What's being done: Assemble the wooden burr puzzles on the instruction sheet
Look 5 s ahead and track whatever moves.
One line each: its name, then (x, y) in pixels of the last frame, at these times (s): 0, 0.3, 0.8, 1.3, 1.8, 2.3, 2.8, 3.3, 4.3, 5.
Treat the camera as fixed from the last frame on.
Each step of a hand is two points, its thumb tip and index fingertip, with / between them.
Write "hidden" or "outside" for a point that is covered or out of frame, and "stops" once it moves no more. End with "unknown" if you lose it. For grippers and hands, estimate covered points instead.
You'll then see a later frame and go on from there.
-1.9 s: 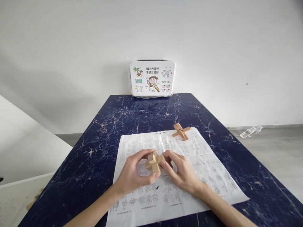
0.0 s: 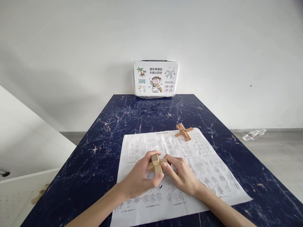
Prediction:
pale wooden burr puzzle: (157, 164) (156, 163) (156, 163) (155, 161) (154, 159) (155, 159) (155, 157) (157, 161) (154, 159) (154, 158)
left hand: (164, 173)/(162, 158) (167, 171)/(164, 155) (164, 170)/(163, 158) (165, 169)/(166, 160) (150, 152)/(157, 148) (153, 157)/(159, 151) (163, 164)/(160, 153) (163, 165)/(158, 160) (163, 167)/(157, 154) (163, 169)/(159, 156)
right hand: (161, 163)/(168, 173) (162, 162)/(166, 172) (160, 166)/(162, 171) (161, 164)/(165, 171) (165, 161)/(166, 167) (162, 163)/(160, 163) (161, 163)/(163, 167) (166, 161)/(163, 160) (162, 162)/(160, 162) (162, 160)/(159, 158)

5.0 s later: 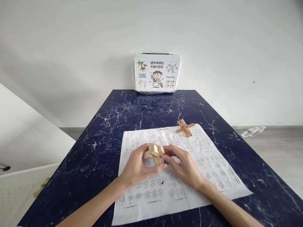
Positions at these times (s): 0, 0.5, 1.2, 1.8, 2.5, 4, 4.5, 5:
pale wooden burr puzzle: (155, 154) (156, 148) (156, 148) (151, 149) (147, 148) (123, 136) (129, 138) (129, 138)
left hand: (165, 165)/(160, 152) (157, 159)/(152, 145) (156, 151)/(154, 160) (146, 145)/(137, 154) (145, 145)/(139, 148) (147, 146)/(150, 137) (158, 162)/(165, 150) (157, 162)/(165, 149)
right hand: (163, 155)/(160, 153) (167, 150)/(164, 149) (165, 156)/(163, 152) (163, 155)/(168, 158) (156, 171)/(147, 162) (163, 159)/(157, 156) (163, 158)/(157, 159) (167, 151)/(162, 152)

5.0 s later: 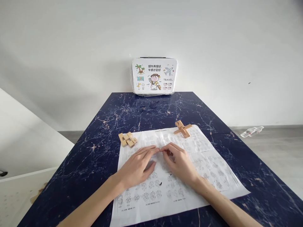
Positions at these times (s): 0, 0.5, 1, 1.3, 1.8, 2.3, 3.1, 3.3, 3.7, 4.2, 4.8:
brown wooden cross puzzle: (182, 129) (182, 129) (182, 129) (184, 128) (163, 139) (156, 148) (153, 153) (152, 154) (152, 155) (153, 159) (148, 149)
left hand: (156, 163)/(163, 150) (156, 163)/(162, 152) (156, 163)/(163, 153) (156, 163)/(163, 153) (151, 152)/(148, 137) (152, 152)/(156, 153) (150, 156)/(150, 138) (160, 167)/(156, 141) (157, 165)/(156, 143) (159, 173)/(158, 146) (150, 149)/(152, 141)
right hand: (165, 152)/(160, 154) (174, 138)/(172, 141) (185, 132)/(181, 135) (181, 133)/(180, 133) (163, 150)/(166, 159) (162, 155)/(160, 160) (160, 160)/(159, 165) (158, 162)/(158, 166) (157, 162)/(159, 166) (161, 154)/(168, 169) (159, 159)/(163, 165)

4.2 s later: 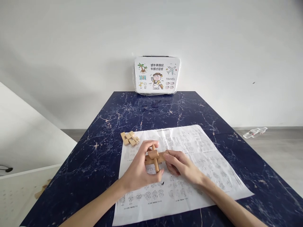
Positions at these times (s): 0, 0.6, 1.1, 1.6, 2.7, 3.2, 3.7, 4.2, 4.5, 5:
brown wooden cross puzzle: (155, 158) (150, 148) (152, 151) (154, 152) (154, 154) (154, 156) (156, 155) stops
left hand: (161, 172)/(160, 145) (152, 148)/(154, 140) (157, 158)/(158, 143) (159, 162)/(159, 142) (162, 166)/(160, 141) (160, 167)/(162, 143) (167, 172)/(161, 140) (167, 174)/(159, 141) (166, 174)/(159, 141) (166, 171)/(158, 140)
right hand: (163, 153)/(170, 168) (161, 158)/(164, 164) (159, 163)/(168, 170) (159, 164)/(169, 172) (164, 155)/(162, 158) (161, 152)/(160, 154) (164, 150)/(163, 154) (163, 150)/(164, 155) (163, 151)/(164, 156) (165, 149)/(166, 154)

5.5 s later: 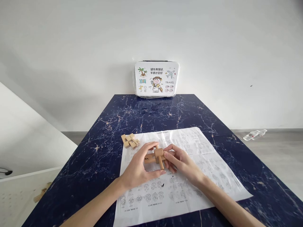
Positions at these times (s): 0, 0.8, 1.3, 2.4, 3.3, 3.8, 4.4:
brown wooden cross puzzle: (158, 157) (158, 155) (158, 154) (159, 152) (159, 152) (166, 143) (166, 143)
notched brown wooden slat: hidden hidden hidden hidden hidden (149, 162) (146, 149)
left hand: (166, 173)/(160, 143) (165, 173)/(163, 151) (164, 168)/(165, 160) (164, 166)/(165, 160) (163, 164)/(166, 161) (148, 147)/(150, 155) (145, 144)/(146, 137)
right hand: (164, 151)/(164, 156) (165, 149)/(165, 155) (166, 148)/(165, 153) (167, 147)/(166, 153) (167, 149)/(166, 154) (176, 140)/(175, 147) (176, 141)/(175, 147)

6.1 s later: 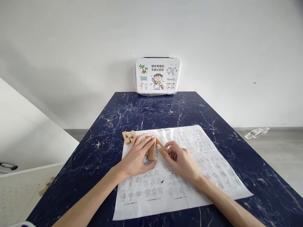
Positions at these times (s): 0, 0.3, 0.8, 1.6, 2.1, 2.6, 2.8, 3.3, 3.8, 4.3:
brown wooden cross puzzle: (162, 148) (162, 146) (159, 147) (150, 141) stops
slotted brown wooden slat: (151, 151) (151, 150) (150, 147) (143, 141) stops
left hand: (157, 161)/(159, 138) (159, 161)/(158, 138) (156, 154)/(157, 136) (158, 158)/(166, 145) (162, 169)/(173, 154) (161, 168)/(172, 153) (160, 167)/(172, 153) (161, 166)/(172, 153) (160, 165)/(164, 147) (136, 133)/(133, 126)
right hand: (163, 151)/(165, 150) (165, 152)/(165, 149) (162, 156)/(160, 151) (164, 159)/(156, 158) (163, 165)/(157, 170) (162, 164)/(154, 170) (163, 163)/(155, 169) (163, 163)/(155, 169) (165, 161)/(155, 165) (166, 158)/(159, 164)

